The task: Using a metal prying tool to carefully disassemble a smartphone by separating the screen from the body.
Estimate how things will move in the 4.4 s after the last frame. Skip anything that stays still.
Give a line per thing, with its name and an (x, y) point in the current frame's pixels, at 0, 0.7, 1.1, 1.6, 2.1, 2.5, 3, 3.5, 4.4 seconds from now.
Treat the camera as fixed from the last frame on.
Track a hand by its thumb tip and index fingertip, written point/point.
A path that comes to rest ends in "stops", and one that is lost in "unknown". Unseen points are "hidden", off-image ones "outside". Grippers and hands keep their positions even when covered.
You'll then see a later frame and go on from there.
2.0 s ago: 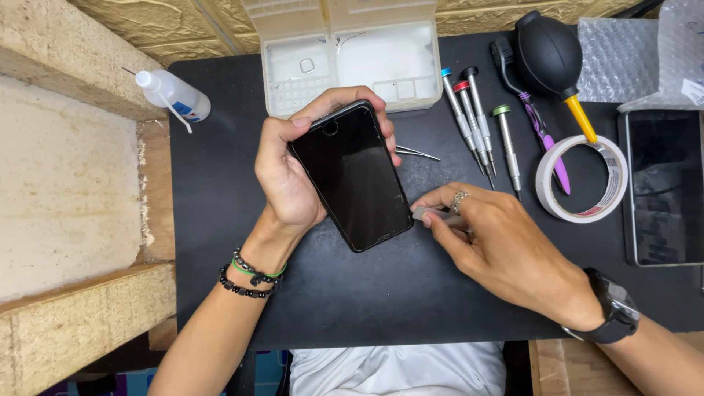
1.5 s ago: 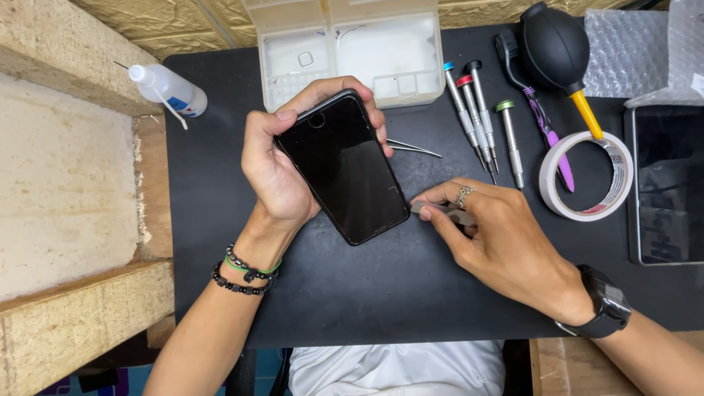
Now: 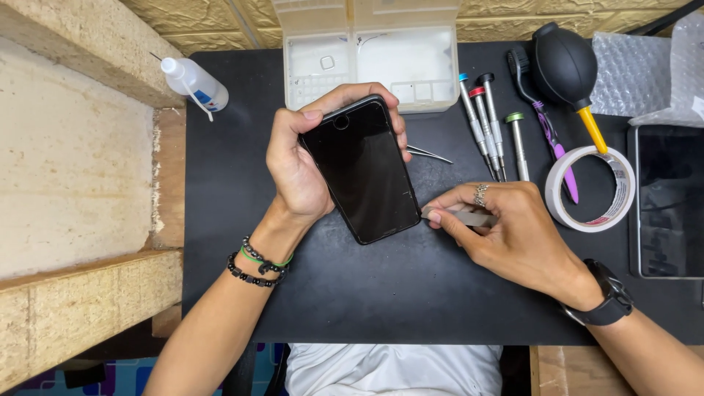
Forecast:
right hand: (430, 215)/(426, 215) (428, 211)/(424, 211) (427, 215)/(423, 211) (423, 216)/(419, 214) (418, 219)/(420, 223) (429, 222)/(426, 218) (432, 215)/(432, 215) (438, 220)/(438, 230) (417, 237)/(435, 219)

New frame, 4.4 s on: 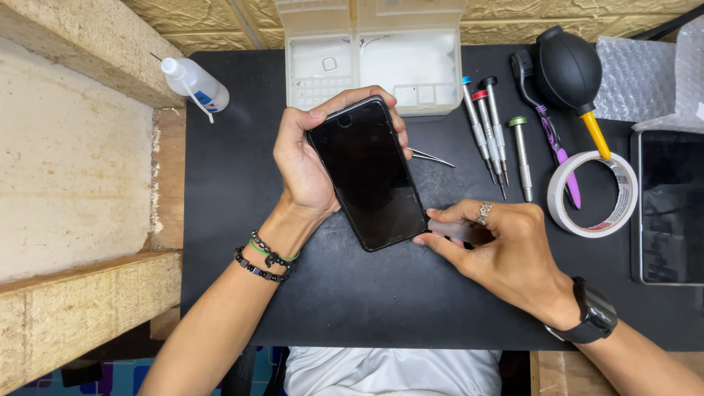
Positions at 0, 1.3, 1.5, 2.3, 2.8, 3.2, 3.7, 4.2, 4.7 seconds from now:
black smartphone: (367, 173) (404, 162) (418, 173) (456, 196) (465, 184) (454, 194) (452, 188) (459, 199) (459, 196)
flat metal prying tool: (459, 231) (519, 202) (542, 198) (543, 177) (523, 189) hidden hidden hidden hidden
left hand: (322, 113)/(393, 108) (388, 122)/(382, 82) (388, 145)/(384, 118) (461, 222)/(462, 199) (492, 200)/(495, 217) (473, 167)/(492, 203) (469, 161)/(511, 185) (476, 178)/(487, 212) (480, 172)/(518, 189)
right hand: (420, 241)/(438, 223) (475, 214)/(482, 192) (496, 210)/(500, 191) (499, 200)/(525, 187) (504, 194)/(482, 183) (505, 173)/(501, 173) (501, 176)/(492, 155) (508, 184)/(488, 167) (508, 184)/(499, 165)

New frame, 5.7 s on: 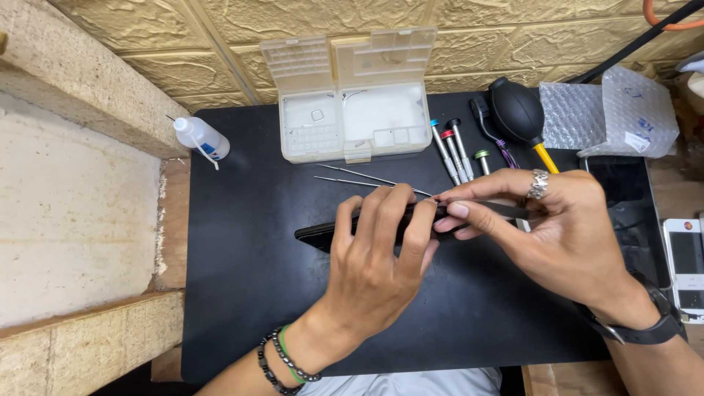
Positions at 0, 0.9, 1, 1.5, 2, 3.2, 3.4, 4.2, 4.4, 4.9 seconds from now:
flat metal prying tool: (493, 208) (493, 217) (496, 220) (496, 230) (487, 234) (492, 230) (493, 225) (494, 238) (493, 239) (490, 228)
left hand: (427, 219)/(429, 203) (416, 229)/(425, 214) (412, 227)/(426, 212) (403, 227)/(427, 211) (409, 221)/(429, 213) (414, 217)/(433, 209) (406, 221)/(435, 213) (408, 229)/(429, 212) (409, 228)/(429, 213) (406, 223)/(427, 211)
right hand: (455, 214)/(448, 198) (454, 221)/(446, 210) (458, 222)/(449, 210) (459, 224)/(461, 213) (459, 224)/(458, 218) (457, 226)/(460, 220) (461, 232)/(451, 218) (456, 229)/(459, 223) (457, 228)/(458, 225) (455, 235)/(454, 237)

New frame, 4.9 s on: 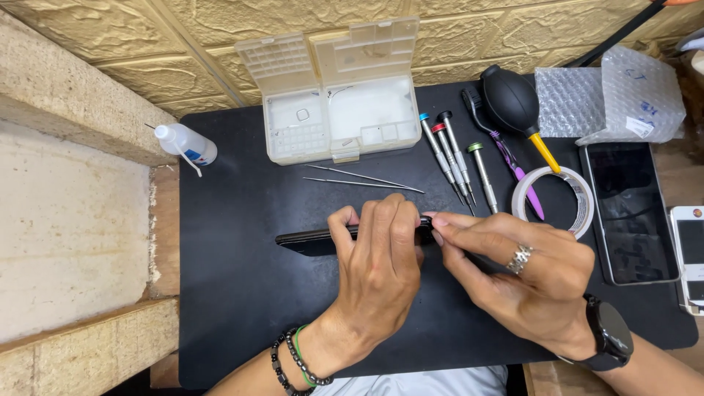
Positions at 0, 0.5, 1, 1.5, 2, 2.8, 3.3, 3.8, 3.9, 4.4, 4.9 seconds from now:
flat metal prying tool: (479, 227) (476, 217) (475, 234) (467, 233) (467, 230) (465, 225) (463, 217) (461, 209) (463, 209) (457, 201) (457, 203)
left hand: (393, 224)/(414, 211) (385, 231)/(413, 208) (386, 232)/(409, 211) (387, 232)/(403, 204) (385, 223)/(397, 197) (376, 221)/(397, 199) (381, 218)/(398, 196) (373, 229)/(401, 204) (379, 231)/(402, 208) (388, 210)/(413, 210) (398, 218)/(415, 223)
right hand: (443, 235)/(441, 238) (442, 228)/(438, 216) (442, 238)/(442, 225) (438, 223)/(437, 215) (437, 224)/(435, 230) (433, 222)/(430, 208) (436, 222)/(429, 221) (436, 218)/(428, 209) (435, 223)/(425, 209) (432, 214)/(421, 202) (430, 215)/(417, 205)

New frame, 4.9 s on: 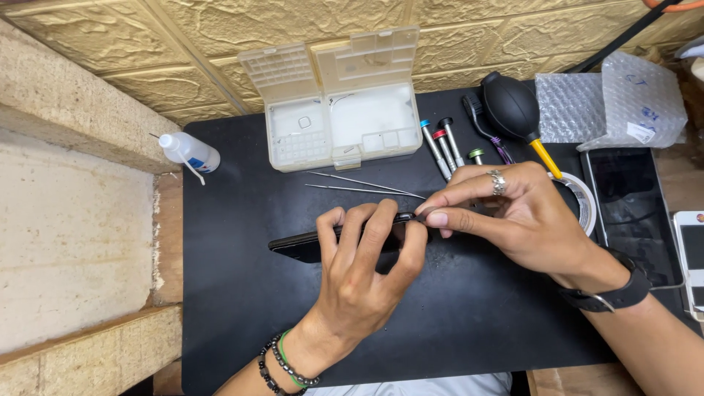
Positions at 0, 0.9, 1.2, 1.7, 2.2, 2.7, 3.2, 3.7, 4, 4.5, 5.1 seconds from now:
flat metal prying tool: (458, 208) (457, 238) (462, 229) (465, 225) (459, 229) (462, 228) (466, 227) hidden hidden hidden hidden
left hand: (399, 223)/(416, 228) (399, 225)/(400, 217) (398, 225)/(398, 214) (398, 221)/(393, 206) (398, 221)/(394, 206) (407, 232)/(405, 207) stops
right hand: (431, 220)/(418, 210) (429, 219)/(425, 215) (423, 223)/(422, 209) (425, 215)/(424, 204) (422, 211)/(425, 204) (431, 205)/(424, 211) (433, 207)/(428, 202) (440, 202)/(429, 205) (440, 205)/(426, 209) (443, 204)/(427, 207) (434, 218)/(425, 207)

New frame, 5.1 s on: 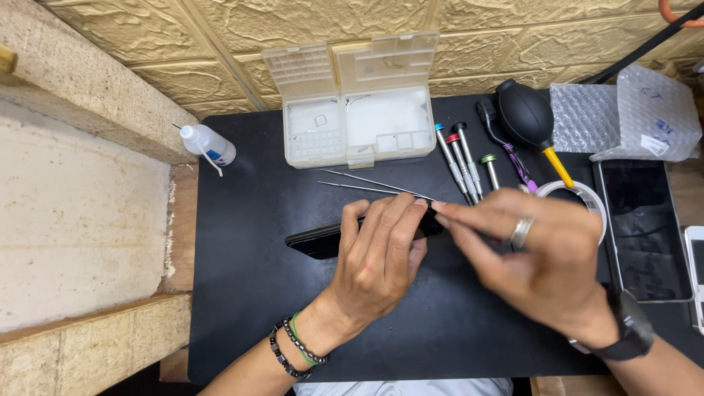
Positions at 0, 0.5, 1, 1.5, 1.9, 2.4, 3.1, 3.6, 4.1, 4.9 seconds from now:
flat metal prying tool: hidden (473, 201) (474, 204) (474, 205) (489, 236) (483, 244) (480, 249) (473, 211) (479, 240) (478, 245)
left hand: (414, 221)/(420, 205) (422, 230)/(426, 208) (415, 222)/(428, 216) (415, 217)/(433, 218) (420, 213)/(430, 202) stops
right hand: (447, 219)/(439, 208) (449, 213)/(440, 198) (448, 215)/(439, 201) (449, 216)/(438, 205) (452, 220)/(452, 214) (447, 218)/(450, 215) (447, 221)/(447, 221) (439, 216)/(438, 206) (442, 221)/(446, 216) (443, 221)/(445, 219)

